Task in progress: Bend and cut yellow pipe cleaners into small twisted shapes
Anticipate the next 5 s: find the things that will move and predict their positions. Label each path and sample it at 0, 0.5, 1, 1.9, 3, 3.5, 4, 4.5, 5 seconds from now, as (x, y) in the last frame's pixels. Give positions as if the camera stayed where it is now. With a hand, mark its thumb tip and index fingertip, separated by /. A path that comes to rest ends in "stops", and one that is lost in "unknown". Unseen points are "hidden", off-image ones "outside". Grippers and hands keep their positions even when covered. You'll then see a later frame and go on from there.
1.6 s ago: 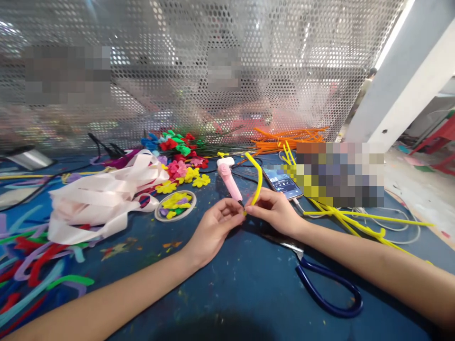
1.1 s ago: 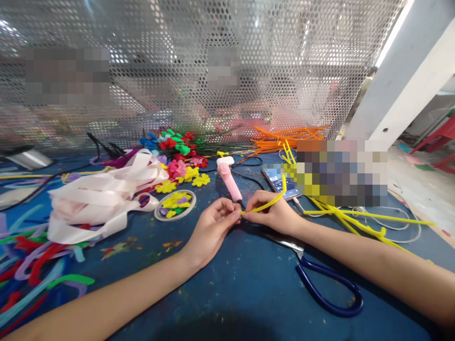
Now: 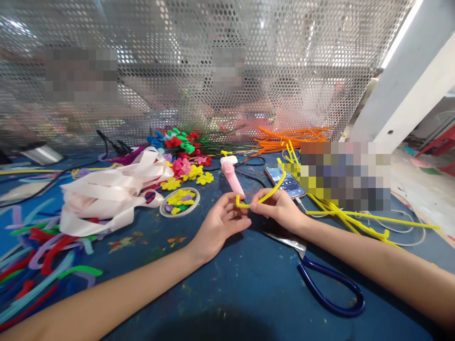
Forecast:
short yellow pipe cleaner: (267, 197) (257, 221) (260, 240) (265, 213) (263, 198) (265, 205) (262, 198) (255, 208) (256, 216)
left hand: (250, 221)/(244, 198) (259, 266)/(247, 192) (254, 292)/(250, 247) (243, 209)/(247, 210) (250, 220)/(255, 217) (244, 211)/(245, 209) (245, 210)/(247, 211) (246, 211)/(245, 209) (245, 211)/(243, 209)
right hand: (249, 208)/(253, 209) (245, 241)/(244, 241) (239, 276)/(237, 272) (243, 224)/(240, 220) (247, 212)/(253, 215) (247, 213)/(251, 213) (250, 203)/(252, 209) (255, 228)/(244, 225) (245, 224)/(243, 215)

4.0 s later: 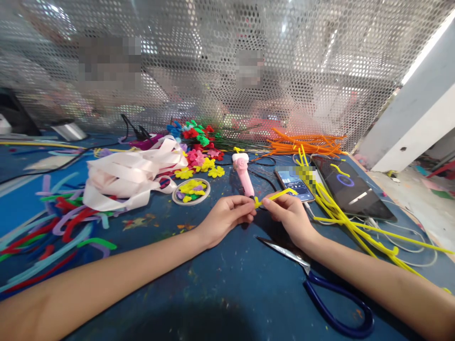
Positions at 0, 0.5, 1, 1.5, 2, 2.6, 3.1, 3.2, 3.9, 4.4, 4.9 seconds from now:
short yellow pipe cleaner: (274, 197) (268, 205) (266, 214) (255, 205) (256, 211) (253, 208) (255, 209) stops
left hand: (257, 206)/(257, 208) (257, 208)/(256, 206) (256, 208)/(253, 206) (254, 207)/(252, 200) (256, 211)/(248, 199) (251, 211)/(239, 195) (251, 212)/(252, 204) (254, 214)/(257, 205) (252, 214)/(258, 208) (253, 211)/(255, 209) (253, 207)/(254, 211)
right hand: (263, 200)/(263, 207) (267, 225)/(259, 220) (255, 220)/(255, 211) (260, 210)/(257, 212) (261, 216)/(257, 217) (262, 216)/(259, 218) (266, 215)/(261, 218) (266, 215)/(263, 218) (267, 220)/(263, 226) (268, 219)/(264, 223) (262, 215)/(264, 216)

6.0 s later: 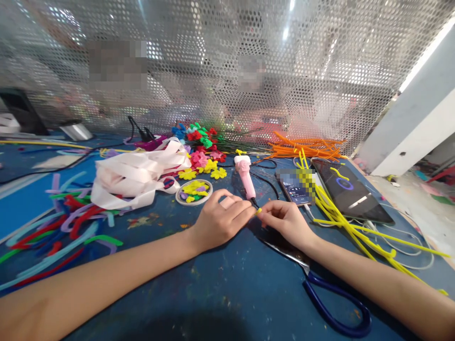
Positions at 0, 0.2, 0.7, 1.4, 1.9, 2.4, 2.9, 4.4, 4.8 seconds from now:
short yellow pipe cleaner: (259, 210) (260, 210) (260, 216) (262, 222) (259, 220) (255, 219) (253, 216) hidden (259, 232)
left hand: (249, 214)/(256, 211) (252, 215)/(253, 213) (250, 217)/(253, 218) (254, 219)/(254, 221) (257, 221)/(257, 222) (256, 213)/(254, 220) (255, 215)/(255, 217) (259, 226)/(258, 227) (260, 212)/(257, 215)
right hand: (258, 215)/(261, 220) (258, 216)/(259, 215) (261, 211)/(263, 218) (261, 224)/(263, 232) (261, 223)/(263, 230) (253, 229)/(260, 240) (258, 219)/(259, 232) (257, 220)/(263, 219) (257, 218)/(259, 223)

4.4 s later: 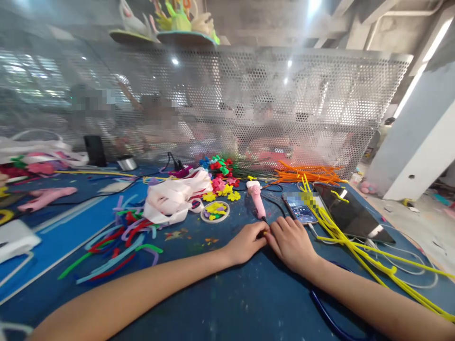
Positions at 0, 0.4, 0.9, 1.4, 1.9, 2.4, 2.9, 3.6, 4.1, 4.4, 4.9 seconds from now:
short yellow pipe cleaner: hidden (270, 242) (268, 247) (272, 246) (251, 308) (251, 321) (273, 247) (271, 253) (273, 239) (275, 242) (273, 234)
left hand: (270, 240)/(269, 241) (270, 226)/(267, 229) (272, 228)/(269, 233) (271, 230)/(270, 233) (271, 229)/(271, 231) (270, 228)/(269, 230) (268, 223)/(269, 227) (270, 228)/(268, 236) (269, 225)/(266, 231) (269, 226)/(269, 230) (266, 230)/(261, 232)
right hand: (268, 234)/(273, 235) (268, 231)/(269, 237) (267, 233)/(270, 232) (271, 225)/(271, 232) (268, 242)/(267, 240) (257, 313)/(253, 316) (269, 227)/(263, 236) (269, 226)/(271, 233) (273, 224)/(275, 229) (271, 226)/(272, 228) (269, 229)/(270, 229)

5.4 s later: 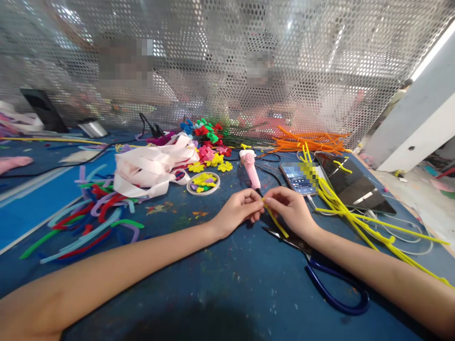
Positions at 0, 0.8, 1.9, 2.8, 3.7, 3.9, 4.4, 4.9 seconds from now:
short yellow pipe cleaner: (274, 218) (271, 217) (268, 206) (260, 212) hidden hidden (239, 229) (249, 222)
left hand: (265, 202)/(260, 205) (263, 199)/(263, 204) (262, 198)/(262, 194) (261, 199)/(264, 199) (259, 204)/(263, 204) (260, 207)/(258, 211) (262, 224)/(257, 231) (264, 209)/(262, 215)
right hand: (265, 199)/(264, 202) (269, 194)/(266, 197) (262, 200)/(263, 206) (265, 200)/(265, 201) (263, 200)/(265, 211) (263, 205)/(264, 213) (269, 225)/(257, 224) (266, 202)/(263, 203)

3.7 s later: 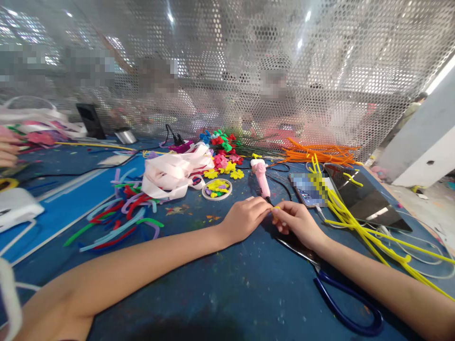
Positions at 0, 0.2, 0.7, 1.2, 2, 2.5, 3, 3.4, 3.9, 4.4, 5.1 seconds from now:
short yellow pipe cleaner: hidden hidden (251, 233) (260, 229) (270, 214) (260, 226) (267, 231) (261, 231) (265, 234) (270, 227) (269, 213)
left hand: (270, 211)/(273, 212) (271, 214)/(268, 218) (273, 230)/(268, 237) (275, 217)/(272, 223) (273, 213)/(269, 218) (273, 211)/(272, 214) (275, 211)/(273, 212) (273, 216)/(274, 218) (271, 218)/(272, 218) (276, 213)/(278, 211) (272, 212)/(271, 216)
right hand: (274, 208)/(275, 218) (273, 213)/(274, 220) (279, 233)/(268, 231) (276, 210)/(274, 210) (275, 215)/(281, 224) (275, 211)/(275, 215) (277, 210)/(275, 214) (276, 211)/(276, 217) (276, 212)/(275, 217) (282, 201)/(279, 208) (276, 216)/(277, 218)

